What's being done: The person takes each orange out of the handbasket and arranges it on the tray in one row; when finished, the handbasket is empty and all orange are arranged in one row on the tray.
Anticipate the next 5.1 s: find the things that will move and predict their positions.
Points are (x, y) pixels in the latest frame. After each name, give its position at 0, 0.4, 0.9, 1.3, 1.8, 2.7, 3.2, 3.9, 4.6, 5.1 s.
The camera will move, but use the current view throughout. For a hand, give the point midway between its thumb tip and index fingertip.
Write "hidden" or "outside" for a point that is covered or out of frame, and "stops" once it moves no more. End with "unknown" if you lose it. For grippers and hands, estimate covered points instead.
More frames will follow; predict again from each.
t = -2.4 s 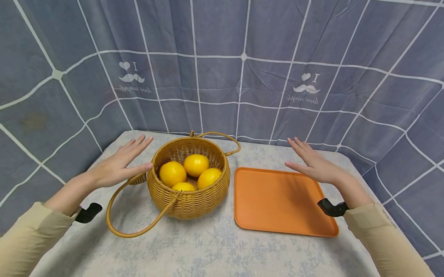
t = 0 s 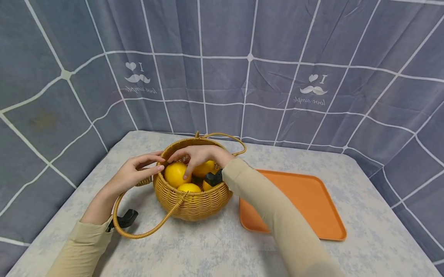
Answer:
yellow-orange citrus fruit: (177, 175) (176, 175) (175, 177) (174, 178) (175, 179) (177, 178) (179, 175) (197, 157) (245, 153) (254, 180)
right hand: (173, 171) (173, 174) (173, 176) (170, 177) (170, 176) (171, 177) (173, 173) (192, 150) (246, 148) (254, 172)

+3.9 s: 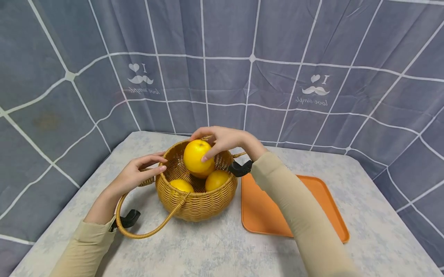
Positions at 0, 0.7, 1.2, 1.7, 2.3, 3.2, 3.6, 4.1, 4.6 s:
yellow-orange citrus fruit: (198, 157) (248, 153) (257, 180) (257, 191) (255, 186) (255, 186) (255, 187) (255, 187) (248, 190)
right hand: (194, 151) (247, 148) (255, 173) (255, 182) (252, 178) (252, 184) (252, 184) (251, 183) (255, 180)

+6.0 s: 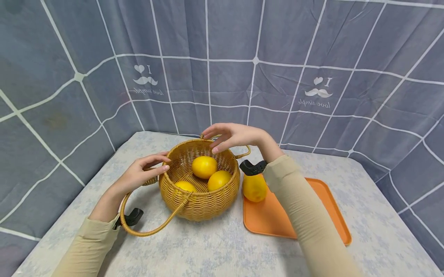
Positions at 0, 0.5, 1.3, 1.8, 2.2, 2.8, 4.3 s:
yellow-orange citrus fruit: (204, 167) (204, 167) (204, 168) (202, 171) (200, 172) stops
right hand: (206, 143) (184, 156) (188, 166) (192, 170) (193, 168) (194, 171) (194, 173)

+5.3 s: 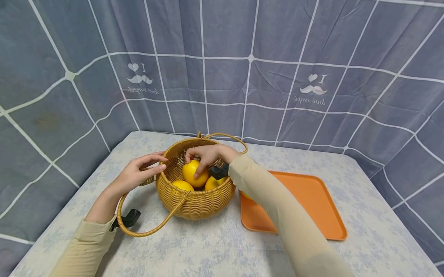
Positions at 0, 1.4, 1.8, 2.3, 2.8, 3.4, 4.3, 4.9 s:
yellow-orange citrus fruit: (195, 173) (267, 149) (284, 165) (286, 184) (282, 188) (280, 188) stops
right hand: (189, 170) (268, 149) (287, 166) (288, 181) (282, 182) (279, 183) (278, 183) (277, 179)

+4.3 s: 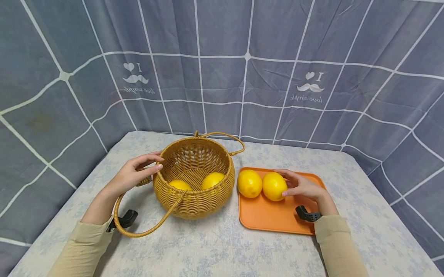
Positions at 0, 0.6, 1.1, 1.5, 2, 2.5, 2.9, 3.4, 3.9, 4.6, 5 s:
right hand: (276, 182) (275, 178) (276, 173) (267, 160) (220, 142) (182, 151) (183, 168) (187, 176) (189, 178) (188, 181) (189, 182)

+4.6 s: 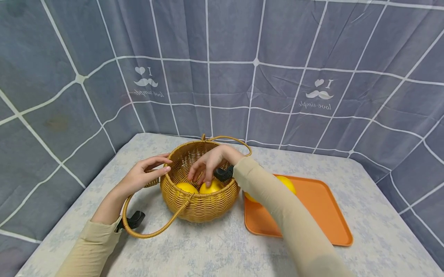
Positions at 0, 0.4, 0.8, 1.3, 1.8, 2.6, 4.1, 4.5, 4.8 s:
yellow-orange citrus fruit: (212, 187) (211, 187) (210, 188) (209, 190) (206, 191) (203, 191) stops

